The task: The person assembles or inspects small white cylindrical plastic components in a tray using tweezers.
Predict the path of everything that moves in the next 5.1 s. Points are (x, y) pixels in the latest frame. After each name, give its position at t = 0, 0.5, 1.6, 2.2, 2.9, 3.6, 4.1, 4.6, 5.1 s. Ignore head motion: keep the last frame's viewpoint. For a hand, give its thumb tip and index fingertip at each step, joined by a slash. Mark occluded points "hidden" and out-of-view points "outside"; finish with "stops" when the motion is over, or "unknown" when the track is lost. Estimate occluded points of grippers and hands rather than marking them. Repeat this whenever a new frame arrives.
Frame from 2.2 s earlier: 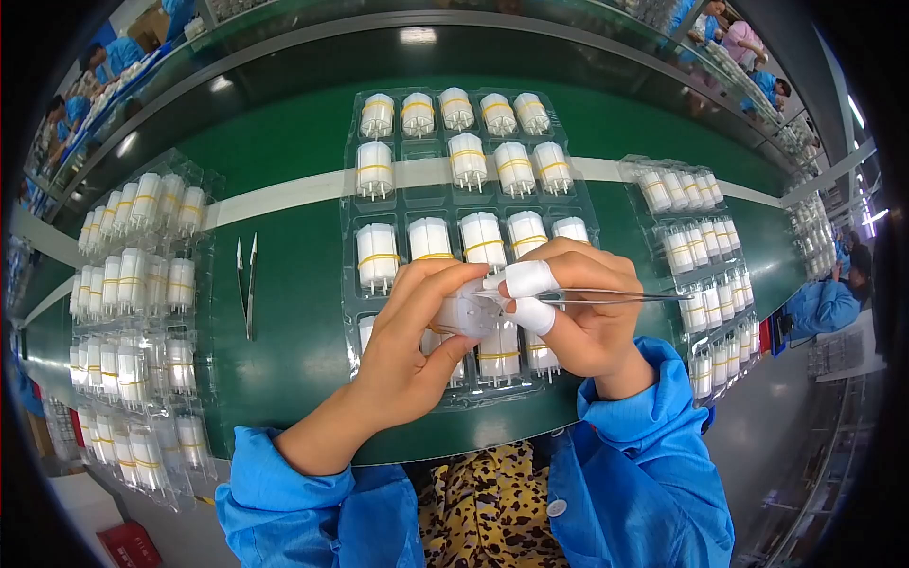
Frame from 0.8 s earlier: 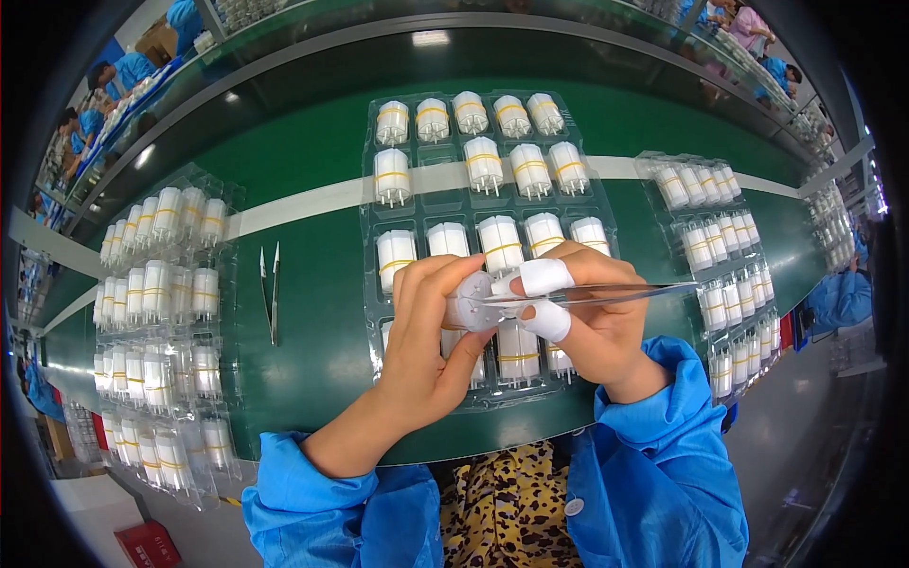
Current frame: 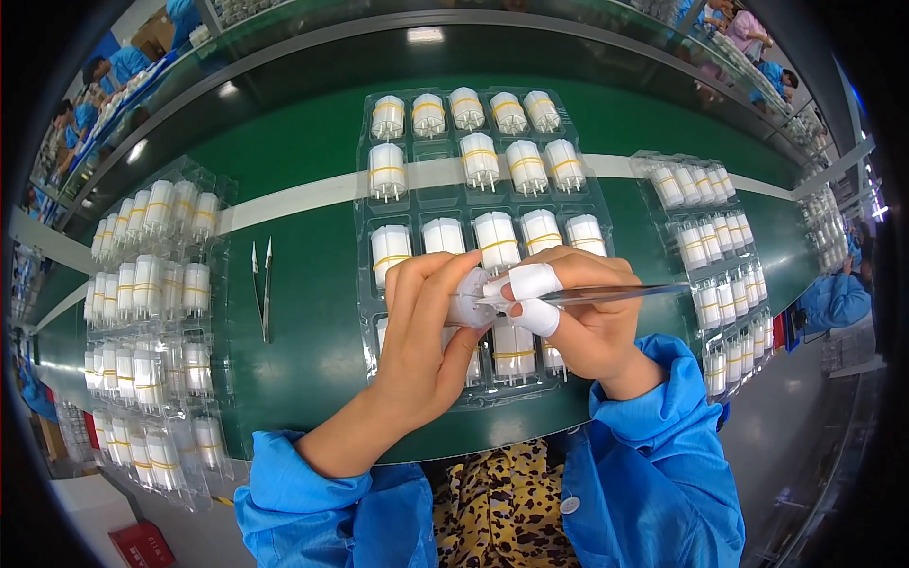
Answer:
left hand: (465, 329)/(481, 256) (473, 330)/(481, 259) (482, 336)/(488, 264) (479, 334)/(488, 268) (489, 334)/(457, 260) (455, 327)/(476, 254) (454, 326)/(480, 256) (474, 341)/(491, 265) (476, 341)/(490, 269)

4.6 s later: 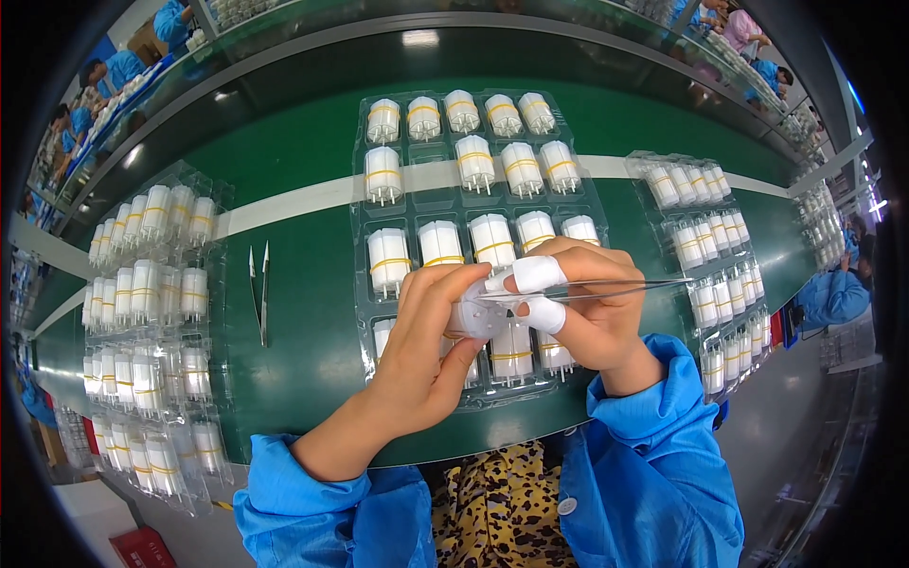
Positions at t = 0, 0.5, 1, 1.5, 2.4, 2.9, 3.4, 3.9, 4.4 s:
left hand: (471, 343)/(486, 267) (473, 343)/(486, 271) (465, 339)/(485, 271) (475, 335)/(452, 268) (455, 332)/(477, 261) (460, 333)/(479, 259) (469, 341)/(479, 269) unknown

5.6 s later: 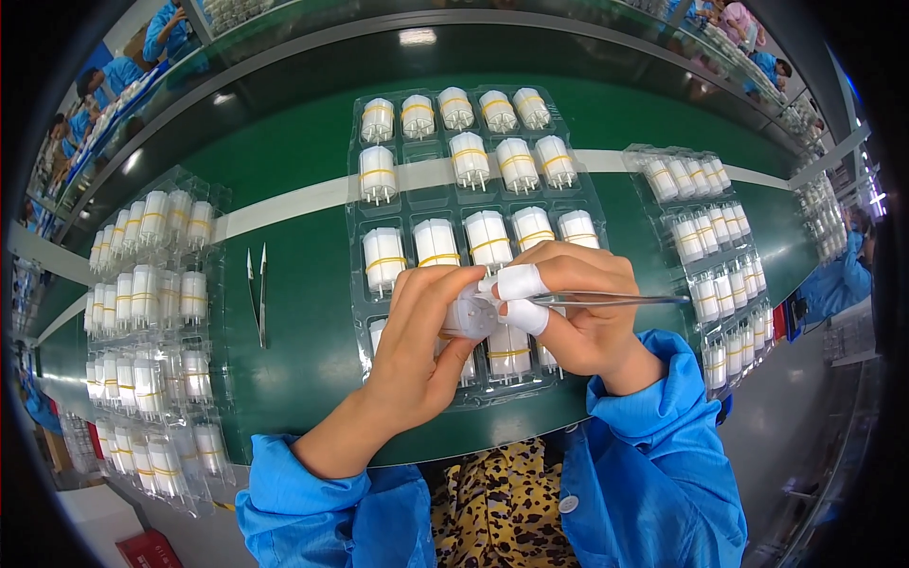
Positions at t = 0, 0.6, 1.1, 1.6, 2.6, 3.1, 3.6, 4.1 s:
white cylindrical component bundle with yellow band: (470, 311) (465, 311) (455, 309) (406, 155) (416, 166) stops
white cylindrical component bundle with yellow band: (469, 159) (469, 159) (469, 159) (469, 159) (460, 261) (454, 295) (458, 306) (460, 304)
long metal tweezers: (582, 298) (590, 270) (638, 214) (666, 179) (663, 199) (573, 296) stops
left hand: (468, 339)/(483, 271) (466, 338)/(473, 272) (466, 325)/(469, 268) (429, 160)/(406, 130) (482, 285)/(469, 223) (470, 311)/(467, 258) (457, 315)/(471, 268) (467, 310)/(465, 269)
right hand: (509, 308)/(505, 288) (513, 297)/(513, 261) (608, 213)/(587, 187) (644, 162)/(627, 146) (622, 190)/(614, 156) (502, 318)/(501, 278) stops

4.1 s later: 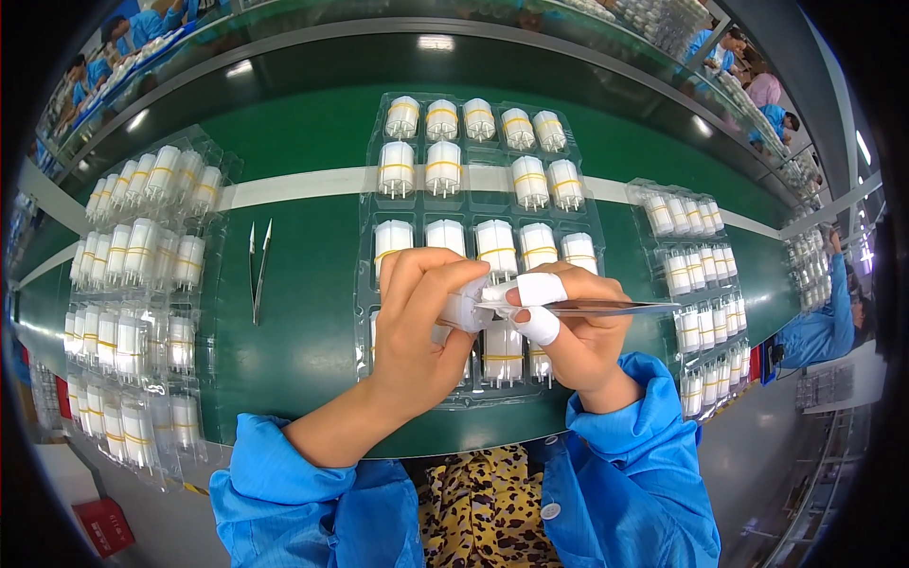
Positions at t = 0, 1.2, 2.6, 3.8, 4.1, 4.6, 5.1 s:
long metal tweezers: (577, 308) (606, 297) (586, 300) (589, 293) (587, 303) stops
left hand: (472, 311)/(479, 271) (455, 316)/(475, 264) (485, 333)/(490, 279) (474, 331)/(487, 257) (463, 327)/(487, 262) (456, 329)/(486, 262) (454, 324)/(489, 263)
right hand: (515, 317)/(515, 287) (550, 307)/(548, 276) (521, 309)/(518, 282) (526, 309)/(530, 273) (522, 315)/(523, 282) stops

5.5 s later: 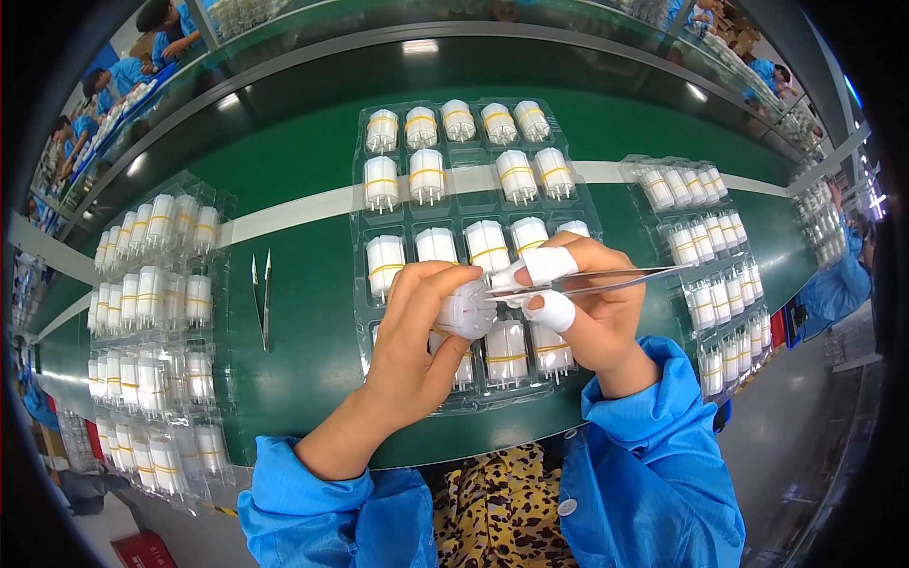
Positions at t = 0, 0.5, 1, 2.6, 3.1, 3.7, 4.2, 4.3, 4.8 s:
white cylindrical component bundle with yellow band: (466, 310) (469, 319) (469, 316) (471, 307) (472, 308) (468, 318) (461, 324) (459, 327) (459, 332)
long metal tweezers: (588, 281) (579, 293) (575, 293) (573, 286) (574, 297) (582, 289) (589, 298) (593, 300) (588, 325)
left hand: (464, 336)/(475, 272) (475, 344)/(482, 281) (472, 343)/(479, 280) (463, 335)/(476, 271) (463, 336)/(477, 273) (466, 335)/(478, 279) (461, 335)/(476, 285) (458, 335)/(473, 289) (455, 337)/(474, 295)
right hand: (522, 305)/(521, 274) (512, 315)/(509, 287) (510, 308)/(507, 286) (511, 305)/(506, 283) (502, 314)/(498, 287) (517, 306)/(513, 278) (516, 314)/(515, 290) (514, 317)/(514, 293) (508, 341)/(508, 308)

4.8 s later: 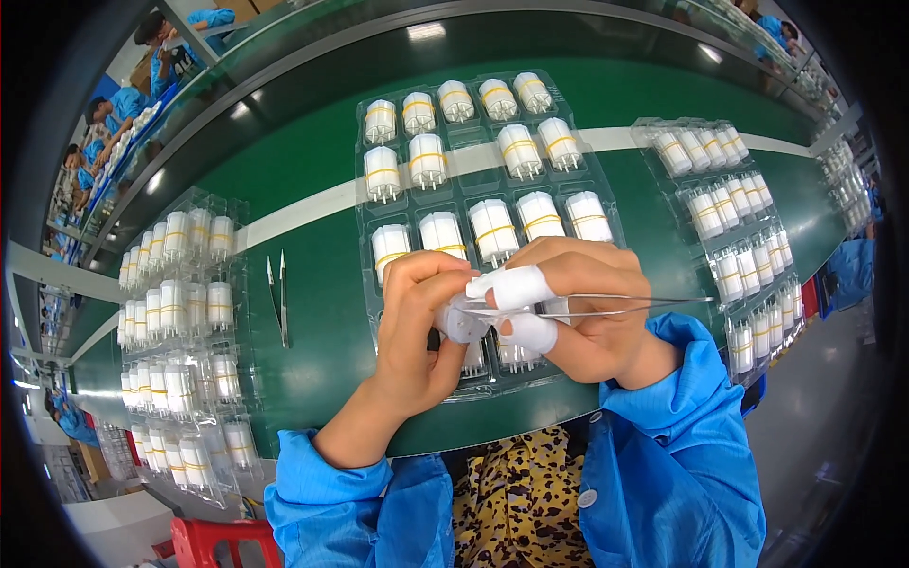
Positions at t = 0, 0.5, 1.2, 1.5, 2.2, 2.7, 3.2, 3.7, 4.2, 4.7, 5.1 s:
white cylindrical component bundle with yellow band: (462, 317) (464, 306) (469, 304) (466, 301) (469, 299) (472, 302) (469, 299) (490, 273) (494, 279) (500, 288) (492, 313)
long metal tweezers: (587, 305) (578, 277) (579, 271) (572, 275) (574, 271) (577, 276) (584, 267) (608, 227) (626, 205) (696, 171) (685, 156)
left hand: (461, 322)/(471, 278) (449, 318)/(473, 270) (464, 321)/(478, 267) (471, 321)/(473, 262) (477, 319)/(477, 258) (476, 323)/(478, 261) (469, 319)/(473, 261) (488, 294)/(483, 250) (508, 306)/(480, 264) (510, 299)/(488, 275) (477, 316)/(482, 301)
right hand: (502, 326)/(496, 291) (510, 303)/(502, 275) (513, 298)/(506, 268) (504, 296)/(495, 269) (507, 288)/(500, 258) (504, 290)/(495, 264) (512, 293)/(504, 256) (575, 240)/(568, 200) (596, 209)/(570, 165) (652, 166)/(634, 128) (648, 146)/(635, 115)

